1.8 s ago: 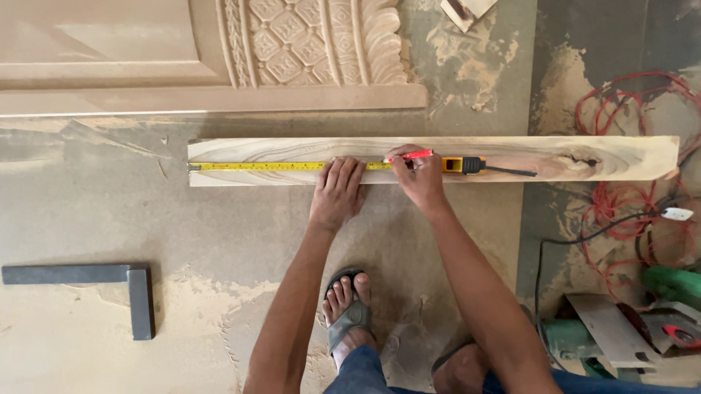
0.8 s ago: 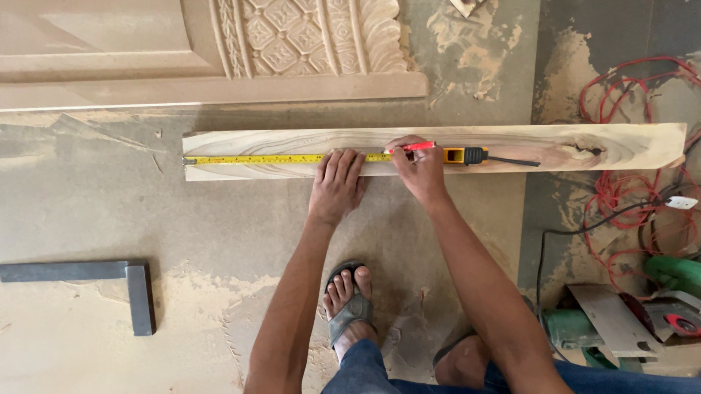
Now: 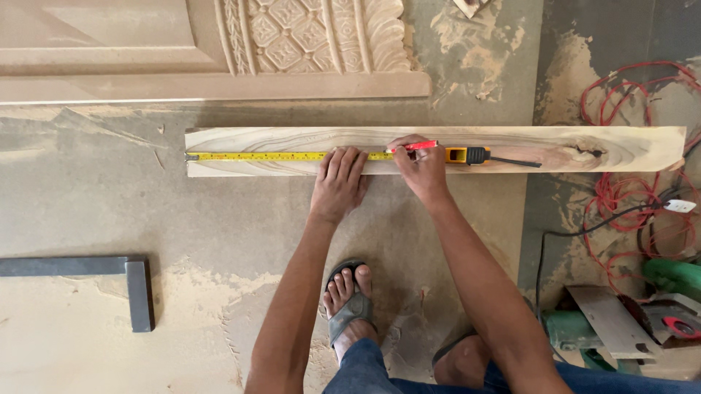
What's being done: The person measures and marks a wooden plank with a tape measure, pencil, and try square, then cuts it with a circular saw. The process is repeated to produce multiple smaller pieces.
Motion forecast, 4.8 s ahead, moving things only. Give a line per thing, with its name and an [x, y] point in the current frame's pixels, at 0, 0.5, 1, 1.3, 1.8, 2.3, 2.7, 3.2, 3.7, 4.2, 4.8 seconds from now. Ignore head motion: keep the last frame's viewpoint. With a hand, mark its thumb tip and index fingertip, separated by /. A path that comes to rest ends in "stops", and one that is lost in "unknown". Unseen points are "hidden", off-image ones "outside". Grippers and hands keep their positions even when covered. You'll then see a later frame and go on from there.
yellow tape measure: [467, 155] [467, 154] [466, 154] [466, 154] [465, 154] [464, 154] [463, 154] [421, 156] [360, 171] [308, 268] [308, 268]
red pencil: [414, 147] [415, 147] [414, 147] [414, 147] [413, 147] [416, 144] [414, 145] [434, 152] [360, 175] [326, 208] [421, 192]
black try square: [135, 267] [135, 267] [135, 267] [135, 267] [135, 267] [135, 267] [135, 267] [135, 267] [125, 260] [77, 265] [372, 112]
left hand: [366, 177]/[362, 151] [365, 176]/[362, 151] [364, 177]/[362, 150] [365, 175]/[362, 150] [364, 176]/[361, 150] [362, 176]/[360, 150] [362, 179]/[363, 152] [306, 188]/[286, 162] [156, 269]/[119, 277] [112, 299]/[92, 293] [286, 135]/[286, 124]
right hand: [400, 148]/[393, 146] [399, 147]/[393, 146] [400, 146]/[393, 143] [399, 147]/[392, 145] [399, 146]/[393, 141] [401, 142]/[393, 139] [402, 143]/[394, 140] [412, 160]/[423, 144] [337, 177]/[345, 170] [313, 207]/[308, 189] [396, 190]/[411, 191]

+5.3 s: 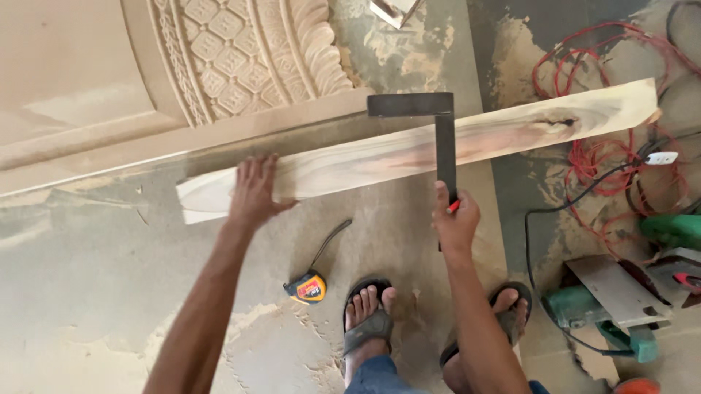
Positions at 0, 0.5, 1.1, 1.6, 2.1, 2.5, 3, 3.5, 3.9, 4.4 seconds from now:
red pencil: [453, 206] [433, 204] [466, 209] [461, 163] [451, 161] [450, 164] [447, 162] [444, 162] [439, 149] [454, 177]
black try square: [442, 105] [414, 105] [409, 109] [415, 107] stops
left hand: [296, 206]/[273, 155] [378, 142]/[349, 100] [381, 135]/[364, 111] [379, 136]/[368, 108] stops
right hand: [436, 187]/[440, 206] [423, 186]/[420, 198] [460, 183]/[459, 165] [454, 156]/[455, 144] [444, 158]/[443, 147] [443, 160]/[439, 147] [441, 161]/[438, 147] [436, 158]/[433, 143] [429, 142]/[428, 129] [444, 176]/[440, 169]

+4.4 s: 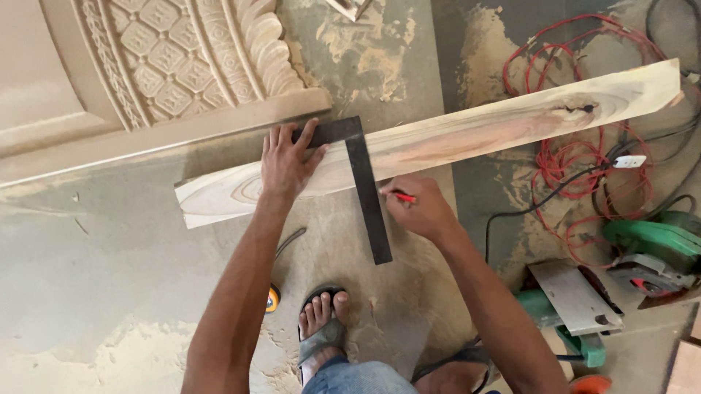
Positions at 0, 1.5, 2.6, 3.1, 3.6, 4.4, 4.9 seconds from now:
red pencil: [400, 196] [416, 169] [405, 217] [399, 209] [432, 211] [450, 251] [450, 251]
black try square: [350, 129] [351, 126] [352, 130] [352, 128] [349, 131] [415, 260] [421, 246]
left hand: [325, 148]/[313, 119] [326, 145]/[314, 116] [327, 147]/[314, 118] [327, 147]/[313, 118] [325, 153]/[309, 125] [386, 272]/[381, 246] [390, 240]/[394, 221]
right hand: [389, 194]/[386, 186] [404, 172]/[399, 159] [397, 213]/[387, 194] [391, 206]/[381, 188] [426, 205]/[419, 193] [454, 232]/[463, 239] [552, 221]/[551, 218]

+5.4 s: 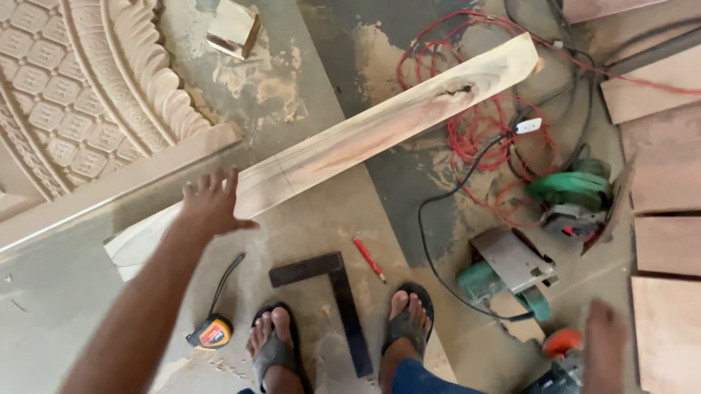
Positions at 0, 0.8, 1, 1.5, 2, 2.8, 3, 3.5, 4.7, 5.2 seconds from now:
long wooden plank: [340, 148] [417, 102] [422, 99] [401, 97] [423, 85] [405, 94] [406, 95] [406, 98] [412, 92] [418, 93]
teal circular saw: [507, 271] [514, 258] [571, 222] [495, 185] [480, 162] [470, 164] [468, 159] [474, 153] [431, 127] [431, 122]
left hand: [255, 228]/[231, 165] [316, 190]/[285, 142] [331, 174]/[305, 120] [325, 182]/[305, 122] [350, 173]/[318, 120] [361, 161]/[325, 111] [361, 159]/[328, 113] [344, 157]/[327, 103] [338, 143]/[323, 98] [339, 147]/[324, 98]
right hand: [586, 296]/[580, 299] [534, 260]/[535, 255] [594, 238]/[589, 233] [518, 181]/[513, 179] [492, 163]/[490, 160] [481, 154]/[479, 156] [476, 148]/[474, 152] [491, 133]/[489, 134] [424, 82]/[427, 92] [426, 77]/[424, 85]

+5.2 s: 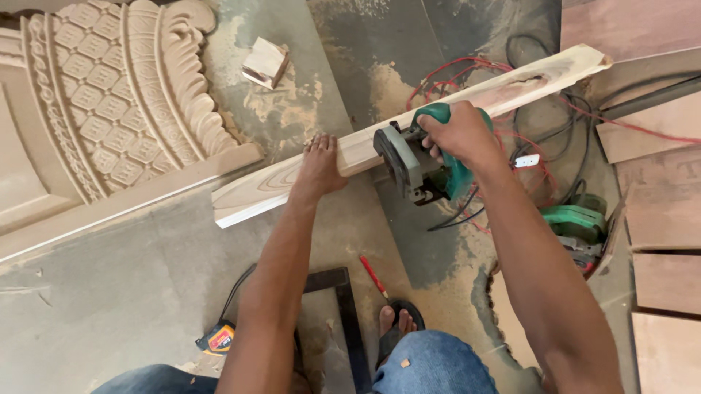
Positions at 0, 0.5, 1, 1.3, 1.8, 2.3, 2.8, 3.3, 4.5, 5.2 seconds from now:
teal circular saw: [427, 155] [430, 156] [429, 154] [429, 151] [429, 149] [428, 151] [427, 152] [425, 148] [420, 143] [417, 140]
right hand: [422, 119]/[421, 126] [424, 119]/[425, 128] [425, 118]/[428, 128] [426, 116]/[429, 126] [428, 116]/[431, 125] [426, 116]/[430, 122] [423, 117]/[431, 130] [422, 113]/[429, 126] [417, 109]/[426, 124] [410, 105]/[425, 113]

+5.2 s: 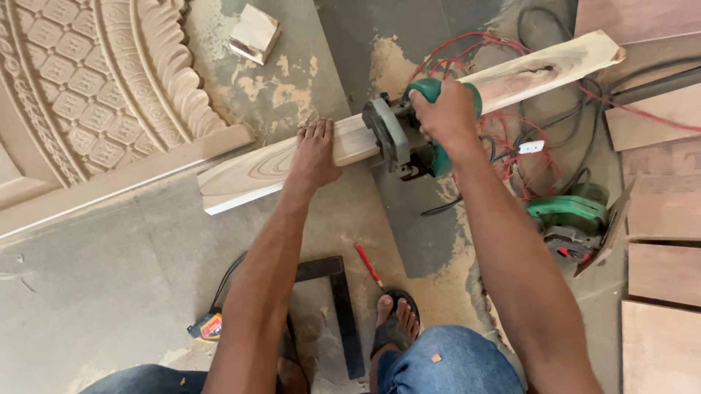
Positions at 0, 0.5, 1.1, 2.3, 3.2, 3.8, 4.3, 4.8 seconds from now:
long wooden plank: [414, 120] [412, 119] [413, 121] [479, 97] stops
short wooden plank piece: hidden hidden hidden [292, 171] [292, 162] [303, 166] stops
teal circular saw: [416, 131] [410, 127] [405, 121] [397, 109] [460, 190] [472, 197] [472, 182] [472, 182]
left hand: [338, 168]/[328, 121] [336, 168]/[326, 121] [334, 168]/[326, 123] [339, 171]/[327, 124] [349, 175]/[329, 121] [355, 177]/[336, 127] [361, 181]/[341, 126] [356, 183]/[330, 128]
right hand: [410, 93]/[426, 102] [406, 89]/[413, 94] [403, 84]/[415, 99] [399, 69]/[405, 83] [501, 189]/[488, 187] [514, 205]/[508, 206] [394, 166]/[405, 134] [364, 157]/[377, 112]

